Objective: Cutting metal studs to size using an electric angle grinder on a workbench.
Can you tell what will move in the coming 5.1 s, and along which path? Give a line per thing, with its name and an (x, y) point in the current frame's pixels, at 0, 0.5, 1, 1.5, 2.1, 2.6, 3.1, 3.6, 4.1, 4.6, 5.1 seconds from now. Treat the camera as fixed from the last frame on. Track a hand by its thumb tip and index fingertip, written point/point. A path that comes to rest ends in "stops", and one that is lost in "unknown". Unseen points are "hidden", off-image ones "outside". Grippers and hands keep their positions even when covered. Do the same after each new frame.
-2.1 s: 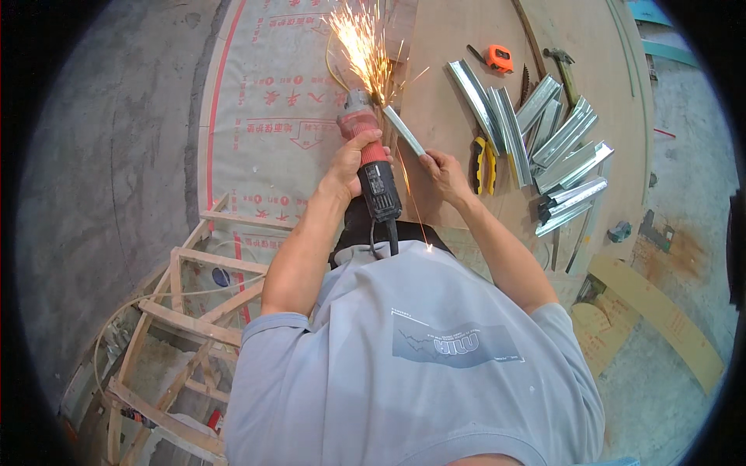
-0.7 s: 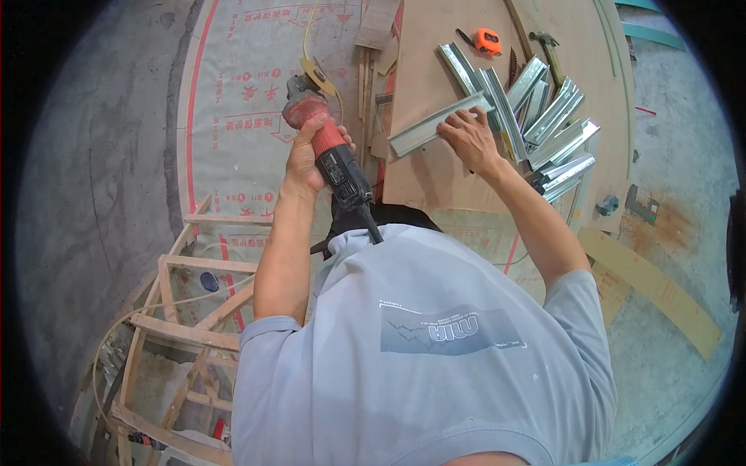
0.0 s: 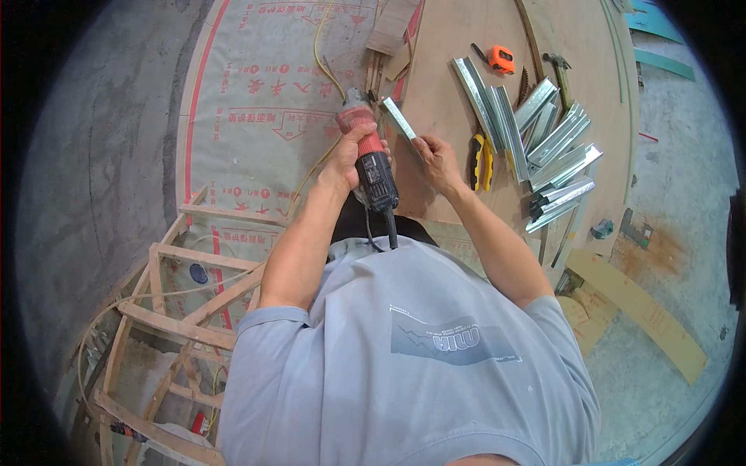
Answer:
red and black angle grinder: (368, 151) (375, 145) (386, 143) (386, 140) (389, 142) (390, 145) (383, 144) (375, 147) stops
short silver metal stud: (408, 130) (412, 130) (411, 132) (410, 131) (411, 131) (411, 132) (420, 127) (408, 148) stops
left hand: (372, 124)/(378, 135) (382, 118)/(386, 126) (391, 124)/(386, 119) (389, 122)/(386, 117) (394, 125)/(388, 120) (396, 129)/(390, 125) (389, 129)/(389, 123) (383, 133)/(382, 125) stops
right hand: (415, 140)/(414, 143) (416, 138)/(414, 143) (416, 137)/(413, 144) (416, 137)/(413, 143) (414, 137)/(408, 144) (416, 136)/(410, 142) (422, 143)/(428, 124) (411, 168)/(412, 136) stops

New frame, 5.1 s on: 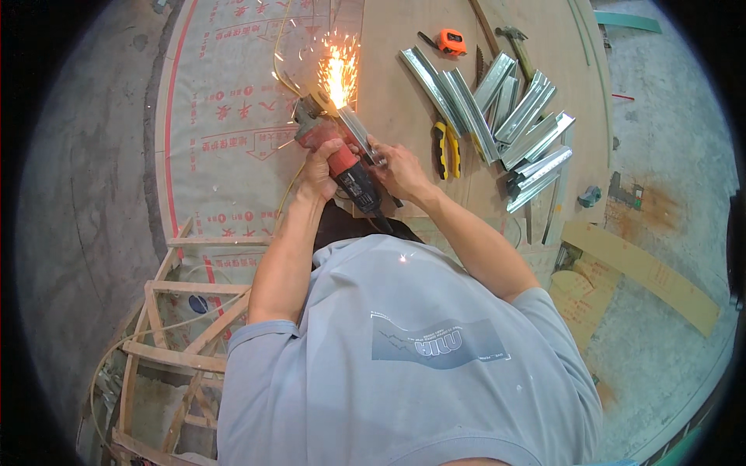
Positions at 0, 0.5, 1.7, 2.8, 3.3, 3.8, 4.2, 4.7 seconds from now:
red and black angle grinder: (338, 156) (338, 160) (344, 196) (336, 183) (339, 176) (342, 182) (315, 189) (344, 166)
short silver metal stud: (366, 147) (366, 150) (568, 175) (568, 192) stops
short silver metal stud: (470, 115) (470, 115) (470, 115) (377, 147) (372, 149) (372, 146) (376, 141) (365, 144)
left hand: (339, 142)/(344, 135) (340, 145)/(343, 137) (338, 180)/(340, 171) (331, 164)/(338, 164) (337, 154)/(338, 156) (344, 162)/(346, 162) (313, 169)/(315, 167) (338, 149)/(332, 146)
right hand: (375, 172)/(371, 140) (375, 169)/(369, 139) (559, 176)/(568, 172) (391, 161)/(390, 158) (384, 161)/(383, 157) (385, 160)/(384, 158) (386, 156)/(389, 148) (378, 157)/(376, 158)

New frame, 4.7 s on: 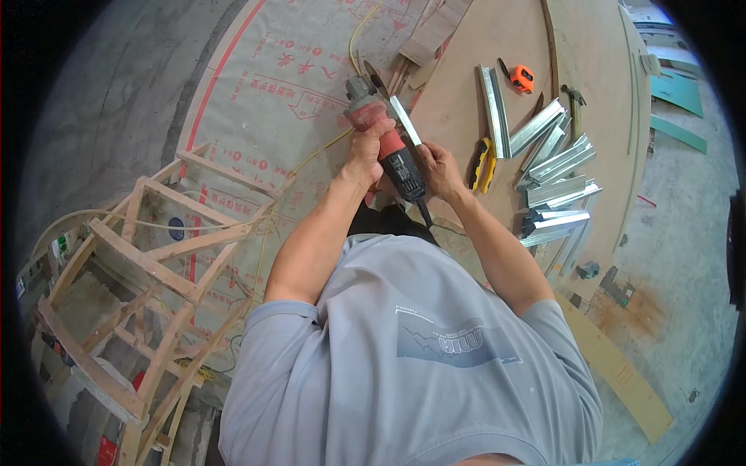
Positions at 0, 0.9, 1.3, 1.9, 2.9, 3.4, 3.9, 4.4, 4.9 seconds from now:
red and black angle grinder: (386, 140) (390, 139) (388, 143) (390, 144) (372, 149) (371, 148) (374, 148) (377, 153) (368, 148)
short silver metal stud: (411, 132) (414, 131) (412, 134) (412, 132) (404, 148) (403, 147) (405, 149) (406, 150) (418, 143)
left hand: (390, 121)/(384, 118) (393, 123)/(388, 117) (396, 126)/(389, 120) (396, 128)/(390, 122) (378, 133)/(378, 126) (377, 132)/(379, 124) (380, 135)/(384, 130) (384, 140)/(386, 136) (369, 132)/(368, 122)
right hand: (418, 147)/(415, 149) (420, 146)/(414, 147) (418, 148)/(411, 150) (419, 147)/(414, 148) (409, 175)/(408, 154) (409, 175)/(408, 161) (408, 173)/(406, 159) (409, 175)/(407, 163) (421, 171)/(412, 150)

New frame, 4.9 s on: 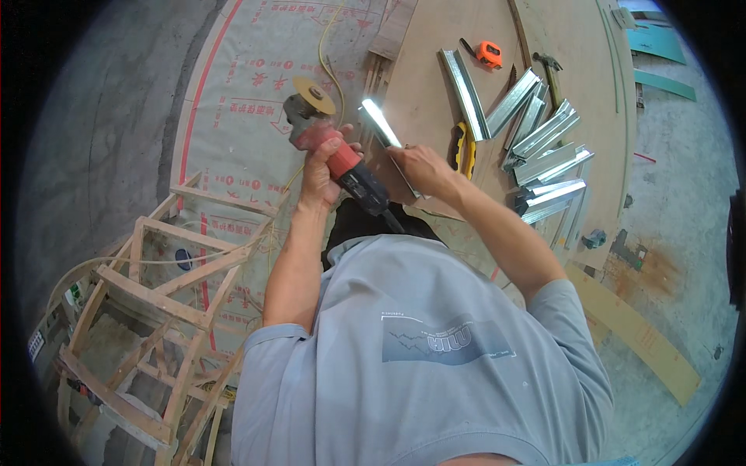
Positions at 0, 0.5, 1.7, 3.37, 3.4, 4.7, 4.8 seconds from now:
red and black angle grinder: (339, 157) (334, 159) (326, 155) (338, 154) (340, 155) (357, 143) (358, 143)
short silver metal stud: (388, 142) (385, 123) (441, 132) (580, 218) stops
short silver metal stud: (465, 94) (465, 94) (465, 94) (383, 131) stops
left hand: (335, 142)/(334, 131) (330, 142)/(332, 136) (327, 136)/(333, 138) (335, 134)/(338, 135) (336, 134)/(339, 136) (357, 125)/(352, 119) (356, 126)/(352, 120)
right hand: (398, 168)/(386, 149) (395, 137)/(399, 129) (436, 135)/(430, 132) (394, 142)/(393, 141) stops

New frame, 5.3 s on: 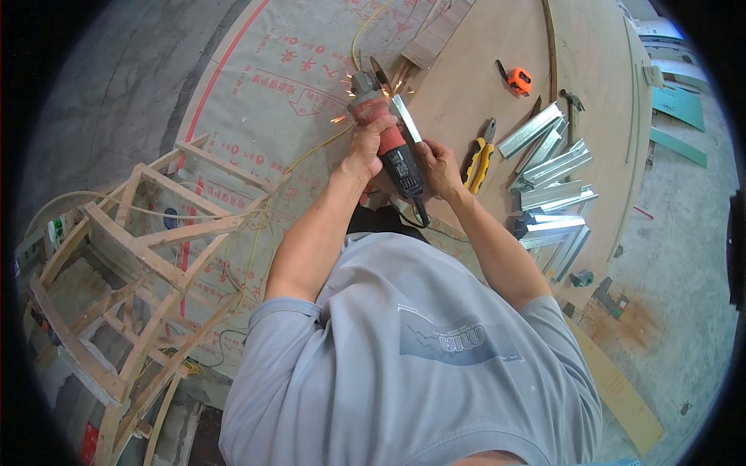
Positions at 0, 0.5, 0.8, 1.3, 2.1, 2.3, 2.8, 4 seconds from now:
red and black angle grinder: (388, 136) (387, 140) (392, 141) (392, 143) (375, 145) stops
short silver metal stud: (413, 130) (412, 133) (418, 134) (416, 134) (405, 146) stops
left hand: (392, 120)/(387, 114) (396, 123)/(389, 115) (399, 125)/(392, 116) (399, 127)/(393, 119) (383, 130)/(384, 121) (383, 129)/(385, 123) (382, 126)/(384, 126) (387, 137)/(388, 130)
right hand: (418, 145)/(416, 145) (418, 145)/(414, 145) (419, 145)/(414, 146) (419, 144)/(413, 146) (412, 171)/(413, 141) stops

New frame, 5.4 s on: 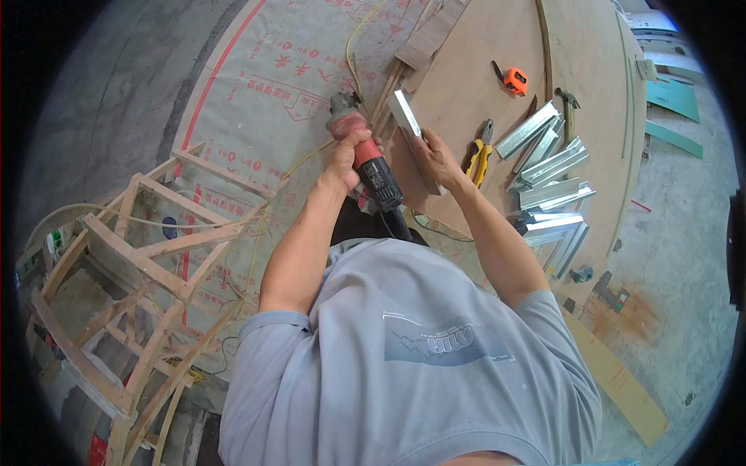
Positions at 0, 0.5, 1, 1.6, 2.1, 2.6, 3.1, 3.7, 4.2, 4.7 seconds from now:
red and black angle grinder: (364, 151) (374, 144) (371, 140) (369, 136) (372, 132) (356, 131) (353, 132) (345, 142) (362, 147) (372, 146)
short silver metal stud: (415, 136) (412, 136) (411, 136) (413, 136) (442, 160) (570, 255) (576, 252) stops
short silver metal stud: (526, 129) (526, 129) (526, 129) (526, 129) (526, 129) (526, 129) (526, 129) (526, 116) (410, 134) (411, 133)
left hand: (368, 132)/(367, 132) (381, 125)/(381, 128) (381, 121)/(379, 124) (379, 118)/(379, 122) (378, 115)/(382, 117) (365, 114)/(368, 117) (359, 115)/(360, 117) (350, 127)/(352, 127) (368, 127)/(367, 129) (381, 127)/(381, 132)
right hand: (414, 139)/(414, 139) (414, 137)/(411, 137) (415, 136)/(411, 139) (411, 134)/(407, 139) (441, 163)/(436, 160) (564, 244)/(570, 240) (561, 208)/(566, 202) (509, 127)/(511, 124) (416, 149)/(413, 149) (416, 149)/(414, 153)

